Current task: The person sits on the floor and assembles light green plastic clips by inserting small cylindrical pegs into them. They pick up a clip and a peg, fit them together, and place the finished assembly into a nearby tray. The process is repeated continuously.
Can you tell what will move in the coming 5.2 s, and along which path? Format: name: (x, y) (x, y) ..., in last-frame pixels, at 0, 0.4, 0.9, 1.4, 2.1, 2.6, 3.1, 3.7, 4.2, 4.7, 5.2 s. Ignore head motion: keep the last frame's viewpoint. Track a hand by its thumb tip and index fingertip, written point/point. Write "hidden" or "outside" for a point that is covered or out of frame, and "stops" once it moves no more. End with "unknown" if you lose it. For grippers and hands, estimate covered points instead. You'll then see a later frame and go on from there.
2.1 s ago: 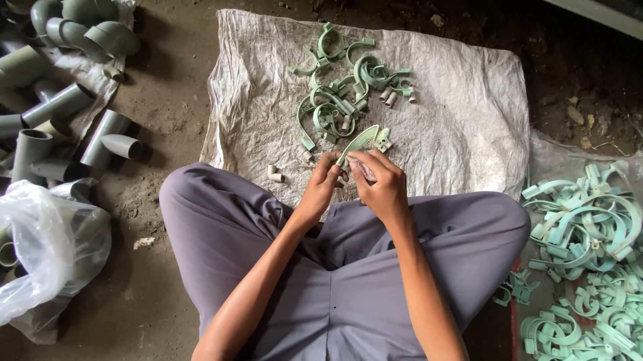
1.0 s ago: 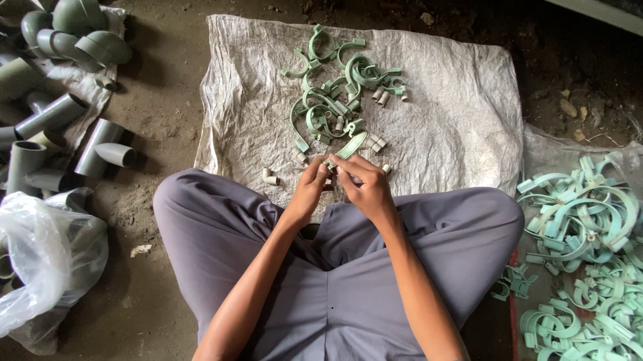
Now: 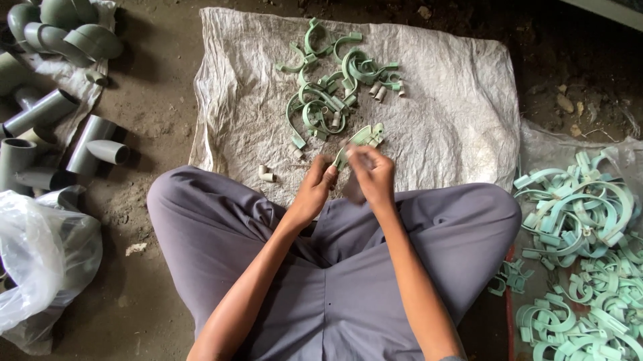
light green curved plastic pipe clip: (351, 143) (353, 150) (353, 150) (355, 147) (335, 151) (337, 153) (340, 152) (330, 146) (338, 168) (330, 178) (337, 181)
pinkish-brown cloth scrap: (356, 178) (364, 165) (353, 182) (342, 198) (379, 147) (343, 181) (330, 203) (361, 153) (383, 151) (397, 156) (353, 146)
left hand: (333, 165)/(340, 165) (336, 168)/(344, 168) (330, 165)/(339, 165) (338, 166)/(339, 146) (317, 160)/(322, 148) (319, 162)/(322, 149) (321, 159)/(325, 145) (318, 159)/(317, 147) (330, 165)/(335, 154) (317, 162)/(327, 160) (335, 175)/(338, 170)
right hand: (348, 153)/(347, 151) (360, 149)/(357, 143) (352, 150)/(350, 145) (339, 165)/(338, 160) (384, 156)/(378, 142) (340, 163)/(331, 151) (326, 169)/(317, 172) (363, 151)/(351, 129) (393, 141)/(396, 125) (421, 146)/(420, 130) (372, 156)/(364, 135)

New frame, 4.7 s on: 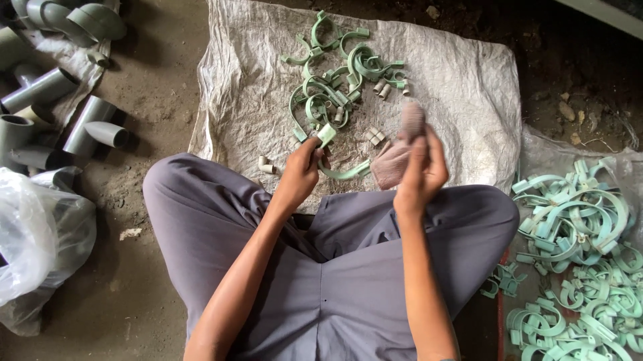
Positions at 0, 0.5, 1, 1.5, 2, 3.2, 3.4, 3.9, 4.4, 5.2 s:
light green curved plastic pipe clip: (331, 168) (337, 172) (333, 172) (346, 141) (347, 145) (338, 146) (336, 145) (343, 149) stops
pinkish-brown cloth scrap: (400, 148) (356, 136) (348, 137) (383, 126) (384, 135) (351, 142) (356, 147) (336, 152) (342, 143) (347, 141)
left hand: (318, 151)/(329, 150) (336, 166)/(339, 161) (332, 166)/(333, 164) (342, 160)/(341, 138) (342, 166)/(343, 147) (332, 160)/(329, 144) (324, 156)/(323, 139) (339, 164)/(336, 149) (336, 161)/(335, 146) (337, 158)/(336, 148)
right hand: (424, 139)/(424, 123) (375, 147)/(368, 125) (347, 155)/(358, 146) (383, 141)/(384, 134) (373, 149)/(378, 143) (360, 150)/(354, 145) (361, 152)/(355, 147) (343, 159)/(335, 149) (352, 151)/(341, 144) (362, 149)/(344, 138)

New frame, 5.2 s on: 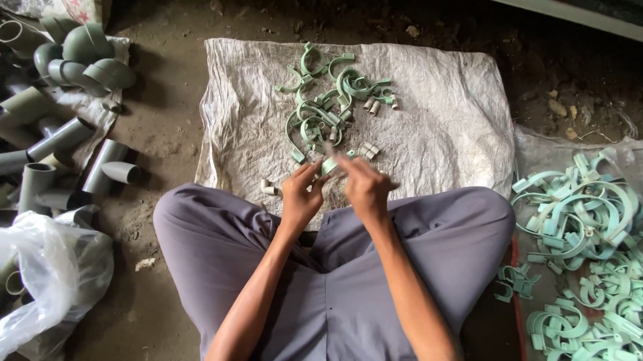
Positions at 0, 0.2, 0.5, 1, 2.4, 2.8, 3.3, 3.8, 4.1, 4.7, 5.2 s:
pinkish-brown cloth scrap: (336, 157) (334, 157) (347, 174) (339, 145) (363, 157) (347, 164) (333, 164) (368, 178) (363, 176) (353, 177) (363, 179)
right hand: (350, 164)/(332, 155) (352, 164)/(334, 155) (343, 173)/(319, 167) (357, 163)/(342, 151) (366, 149)/(363, 141) (347, 166)/(342, 152) (345, 168)/(330, 158) (370, 151)/(366, 141) (359, 155)/(357, 149) (341, 168)/(335, 165) (360, 166)/(348, 168)

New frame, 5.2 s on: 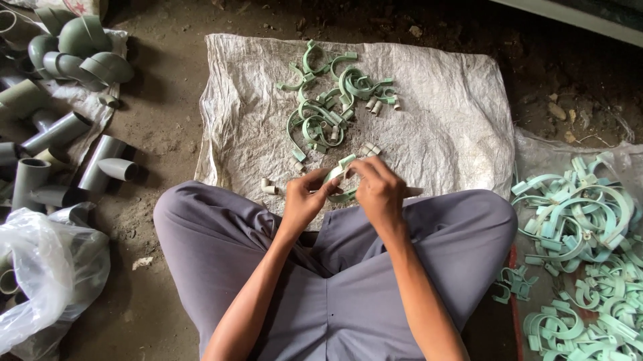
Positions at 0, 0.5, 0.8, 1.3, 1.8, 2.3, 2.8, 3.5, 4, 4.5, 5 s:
light green curved plastic pipe clip: (335, 174) (338, 175) (339, 172) (337, 171) (326, 171) (320, 166) (318, 163) (315, 181) (327, 195) (332, 182) (333, 179)
pinkish-brown cloth scrap: (368, 182) (367, 185) (371, 185) (374, 180) (356, 181) (357, 182) (360, 167) (335, 190) (343, 199) (353, 178) (354, 175)
left hand: (342, 181)/(339, 171) (342, 183)/(338, 171) (342, 182)/(337, 171) (338, 179)/(334, 167) (330, 179)/(328, 168) (322, 176)/(322, 165) (302, 176)/(317, 163) (299, 186)/(309, 179) (311, 198)/(324, 192) (325, 187)/(330, 178) (323, 182)/(330, 175)
right hand: (364, 168)/(353, 170) (358, 170)/(348, 176) (355, 169)/(347, 178) (364, 164)/(351, 169) (341, 173)/(335, 170) (344, 173)/(339, 171) (361, 155)/(358, 150) (327, 183)/(322, 176) (332, 194)/(331, 193) (341, 178)/(342, 178) (346, 177)/(347, 175)

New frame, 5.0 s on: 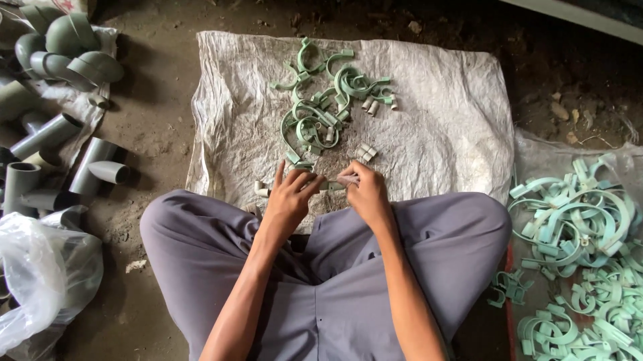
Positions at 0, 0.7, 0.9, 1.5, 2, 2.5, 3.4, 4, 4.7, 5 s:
light green curved plastic pipe clip: (327, 183) (322, 183) (321, 183) (293, 170) (315, 175) (297, 183) (302, 194) (334, 177) (324, 184) (326, 185)
pinkish-brown cloth scrap: (348, 179) (344, 183) (345, 185) (361, 180) (353, 181) (335, 211) (333, 212) (351, 204) (346, 197) (341, 201)
left hand: (316, 186)/(323, 179) (321, 193)/(329, 185) (320, 194)/(330, 185) (291, 170)/(291, 155) (314, 180)/(315, 167) (290, 166)/(303, 166) (297, 173)/(309, 166) (324, 194)/(324, 172) (324, 196)/(320, 180) (323, 197)/(321, 183)
right hand: (340, 181)/(340, 180) (330, 187)/(333, 183) (330, 184)/(332, 182) (357, 162)/(357, 159) (358, 154)/(353, 157) (345, 164)/(344, 158) (316, 209)/(321, 191) (369, 159)/(369, 157) (345, 170)/(344, 169) (344, 170)/(344, 170)

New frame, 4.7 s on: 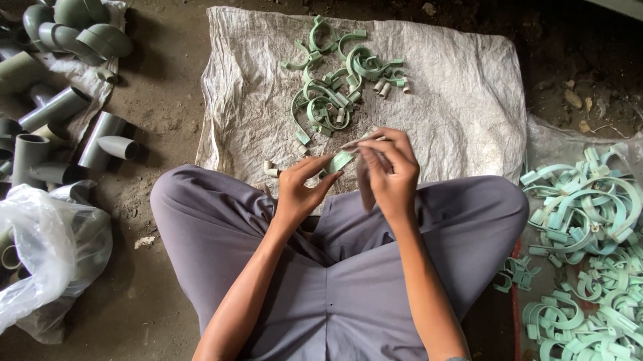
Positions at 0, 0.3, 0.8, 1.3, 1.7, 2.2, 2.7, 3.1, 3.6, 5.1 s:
light green curved plastic pipe clip: (341, 160) (343, 162) (337, 167) (341, 159) (334, 141) (340, 146) (334, 142) (332, 141) (328, 148) (318, 146)
pinkish-brown cloth scrap: (364, 172) (358, 177) (353, 180) (354, 174) (372, 164) (390, 144) (364, 173) (366, 153) (356, 173) (349, 178)
left hand: (340, 173)/(336, 156) (339, 174)/(338, 159) (342, 176)/(338, 161) (337, 173)/(334, 156) (329, 159)/(327, 143) (329, 161)/(331, 147) (322, 156)/(325, 143) (323, 158)/(324, 143) (318, 158)/(323, 146) (306, 153)/(312, 144)
right hand: (363, 145)/(362, 144) (361, 146)/(361, 146) (350, 156)/(346, 159) (362, 146)/(355, 144) (411, 135)/(410, 127) (405, 140)/(400, 135) (371, 148)/(375, 140) (373, 144)/(369, 141) (359, 153)/(362, 157) (342, 161)/(350, 175)

